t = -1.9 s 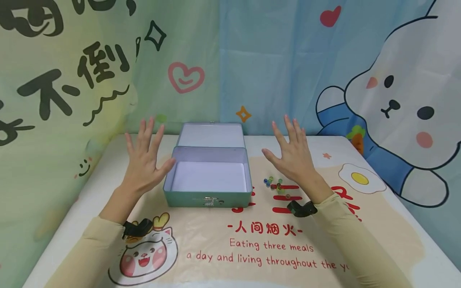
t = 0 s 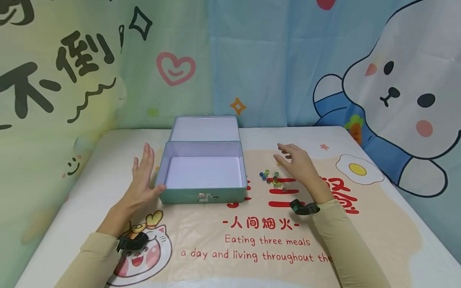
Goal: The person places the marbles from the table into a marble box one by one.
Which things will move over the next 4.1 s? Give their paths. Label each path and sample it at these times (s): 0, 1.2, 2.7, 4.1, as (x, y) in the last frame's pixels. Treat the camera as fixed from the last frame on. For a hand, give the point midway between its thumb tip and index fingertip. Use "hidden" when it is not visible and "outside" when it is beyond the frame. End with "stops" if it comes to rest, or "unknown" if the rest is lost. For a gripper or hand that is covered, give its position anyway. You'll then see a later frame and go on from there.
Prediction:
right hand: (280, 151) (281, 171) (278, 174) (277, 169)

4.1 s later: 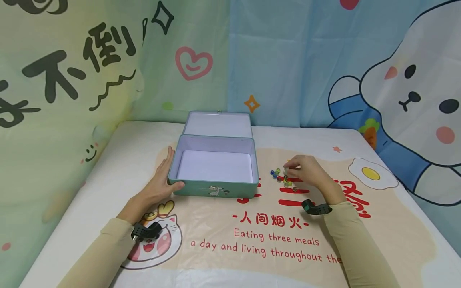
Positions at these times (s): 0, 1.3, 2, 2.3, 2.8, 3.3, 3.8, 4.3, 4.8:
green glass marble: (285, 169) (280, 167) (275, 167) (273, 167) (270, 167) (271, 159) (260, 150) (247, 143) (234, 135)
right hand: (289, 169) (284, 167) (280, 167) (277, 168) (274, 167) (275, 160) (264, 152) (252, 144) (240, 137)

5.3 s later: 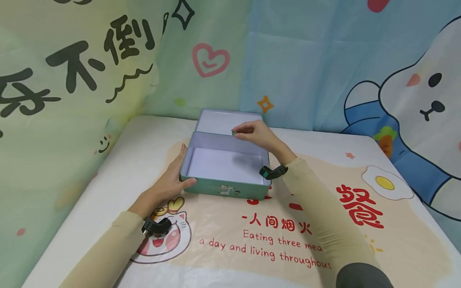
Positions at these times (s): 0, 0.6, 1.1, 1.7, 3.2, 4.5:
green glass marble: (234, 133) (226, 143) (226, 151) (229, 159) (231, 163) (233, 163)
right hand: (239, 135) (232, 145) (232, 153) (236, 159) (237, 162) (241, 146)

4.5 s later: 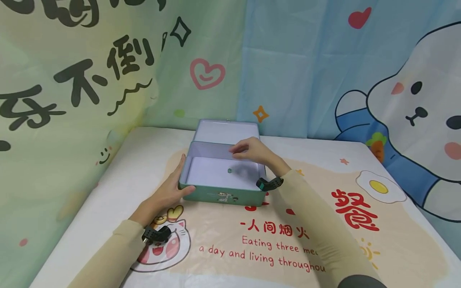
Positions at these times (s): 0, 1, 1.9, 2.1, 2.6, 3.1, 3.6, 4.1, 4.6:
right hand: (237, 153) (278, 158) (297, 172) (301, 177) (304, 191) (305, 195) stops

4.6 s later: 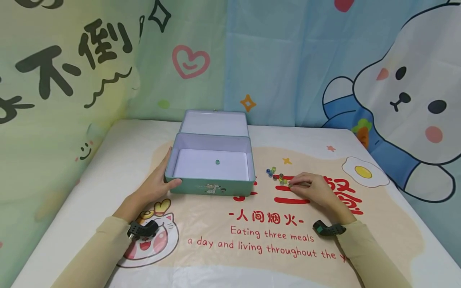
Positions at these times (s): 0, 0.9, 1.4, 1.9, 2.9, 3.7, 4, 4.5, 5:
clear greenish glass marble: (290, 184) (289, 182) (287, 177) (278, 171) (245, 156) (234, 151) (231, 150) (226, 146) (222, 141)
right hand: (293, 185) (292, 182) (290, 176) (281, 170) (249, 157) (239, 152) (235, 150) (231, 147) (227, 143)

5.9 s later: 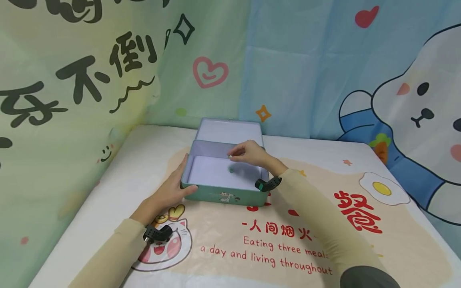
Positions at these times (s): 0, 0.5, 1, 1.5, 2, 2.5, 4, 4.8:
clear greenish glass marble: (230, 156) (233, 164) (234, 168) (235, 169) stops
right hand: (235, 157) (240, 165) (240, 167) (240, 168) (240, 168) (239, 165) (302, 170) (306, 191)

